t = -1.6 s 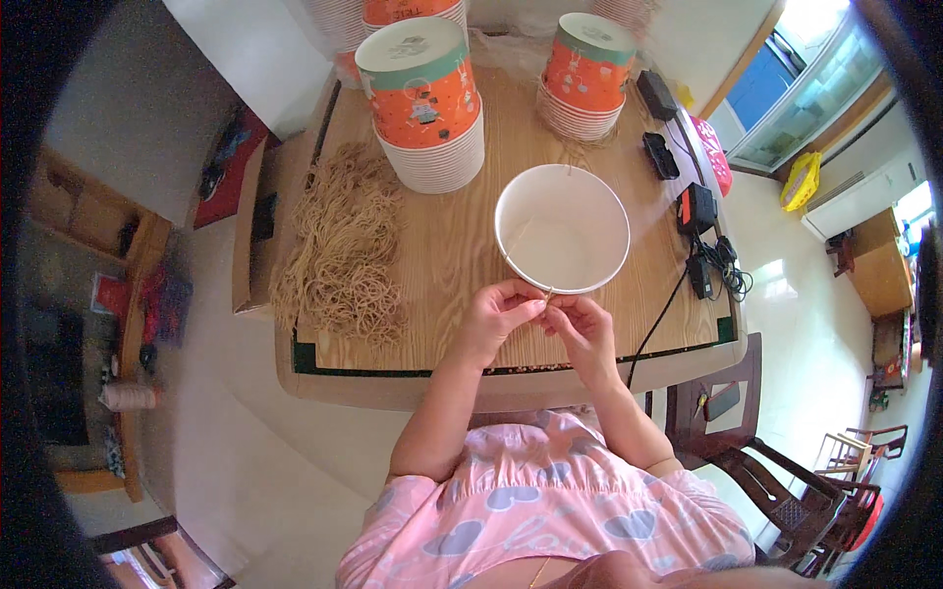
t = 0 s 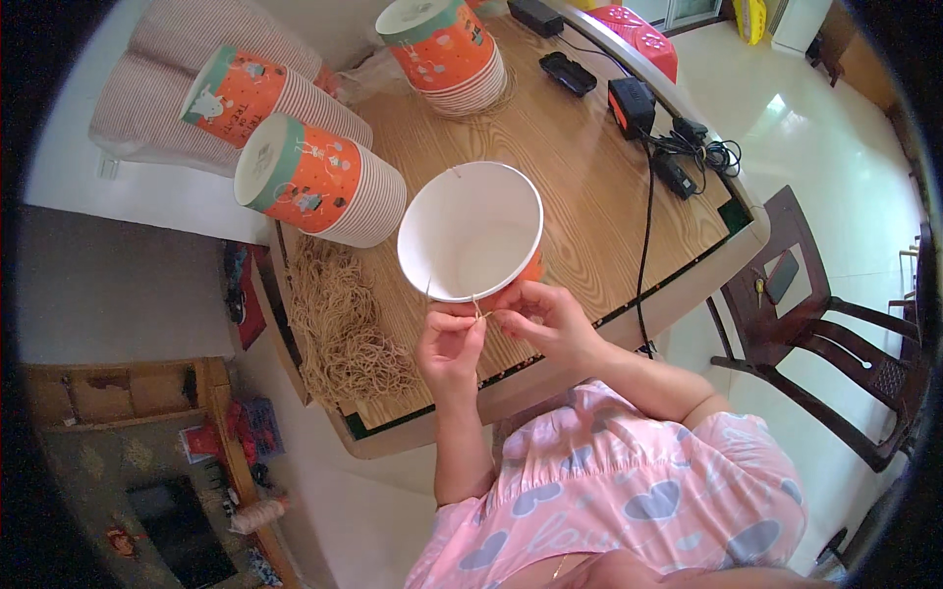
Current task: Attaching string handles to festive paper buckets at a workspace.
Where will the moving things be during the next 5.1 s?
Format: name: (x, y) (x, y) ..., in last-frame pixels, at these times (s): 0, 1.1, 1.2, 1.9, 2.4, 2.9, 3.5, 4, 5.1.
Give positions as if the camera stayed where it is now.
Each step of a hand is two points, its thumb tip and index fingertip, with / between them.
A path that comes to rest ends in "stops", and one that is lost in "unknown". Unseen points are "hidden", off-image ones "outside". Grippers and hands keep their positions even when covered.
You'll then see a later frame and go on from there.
tan twine string: (474, 314) (468, 311) (465, 310) (448, 308) stops
left hand: (481, 321)/(466, 325) (505, 346)/(500, 345) (505, 347)/(503, 343) (491, 328)/(486, 312) (499, 325)/(493, 317) stops
right hand: (500, 318)/(498, 315) (511, 313)/(512, 319) (513, 315)/(514, 322) (516, 320)/(516, 316) (514, 322)/(513, 314) (519, 323)/(516, 314) (524, 328)/(513, 312) (520, 319)/(512, 314) (516, 322)/(519, 315)

